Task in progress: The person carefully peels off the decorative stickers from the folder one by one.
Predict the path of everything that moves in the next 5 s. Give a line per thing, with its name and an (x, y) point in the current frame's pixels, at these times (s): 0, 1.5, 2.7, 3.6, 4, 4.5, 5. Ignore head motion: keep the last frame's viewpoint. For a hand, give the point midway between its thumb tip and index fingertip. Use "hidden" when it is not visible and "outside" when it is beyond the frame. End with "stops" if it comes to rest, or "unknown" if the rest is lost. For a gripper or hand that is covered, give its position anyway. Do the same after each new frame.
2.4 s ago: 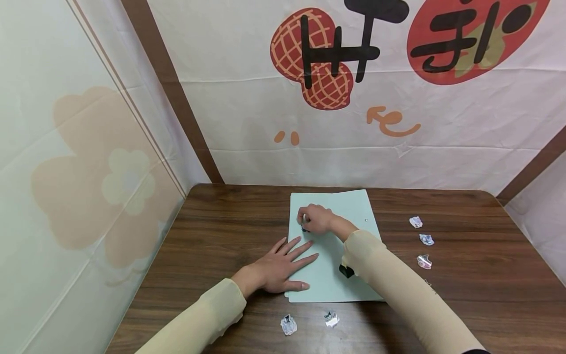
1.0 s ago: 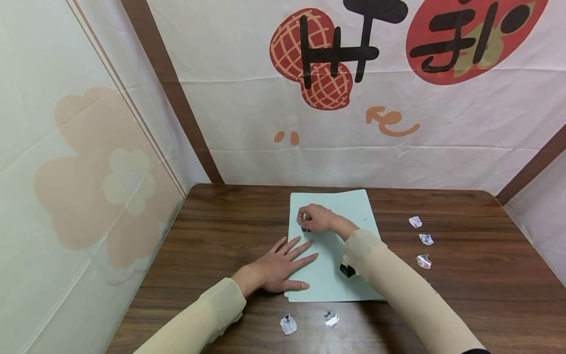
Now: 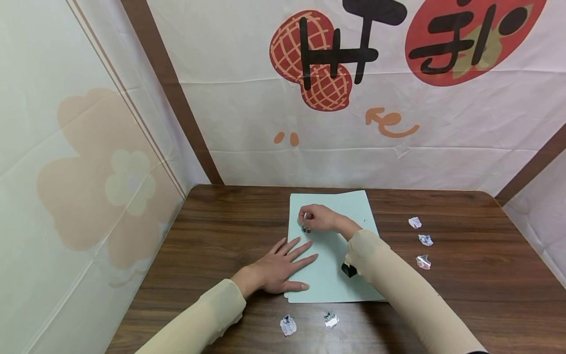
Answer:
small decorative sticker: (306, 226) (311, 225) (335, 238) (350, 254) (360, 263) (367, 293) (372, 311)
right hand: (291, 223) (297, 219) (318, 232) (332, 248) (342, 257) (349, 285) (354, 301)

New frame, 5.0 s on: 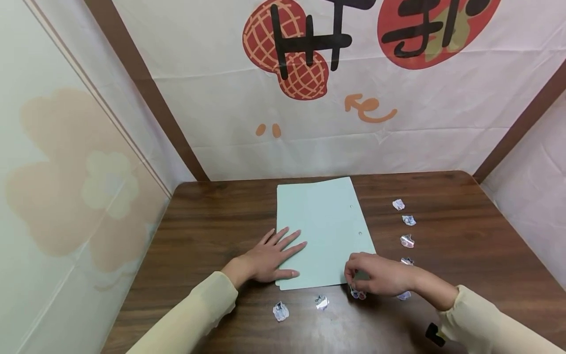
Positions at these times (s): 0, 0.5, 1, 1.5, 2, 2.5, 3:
right hand: (340, 285) (342, 292) (341, 293) (339, 290) (338, 284) (343, 264) unknown

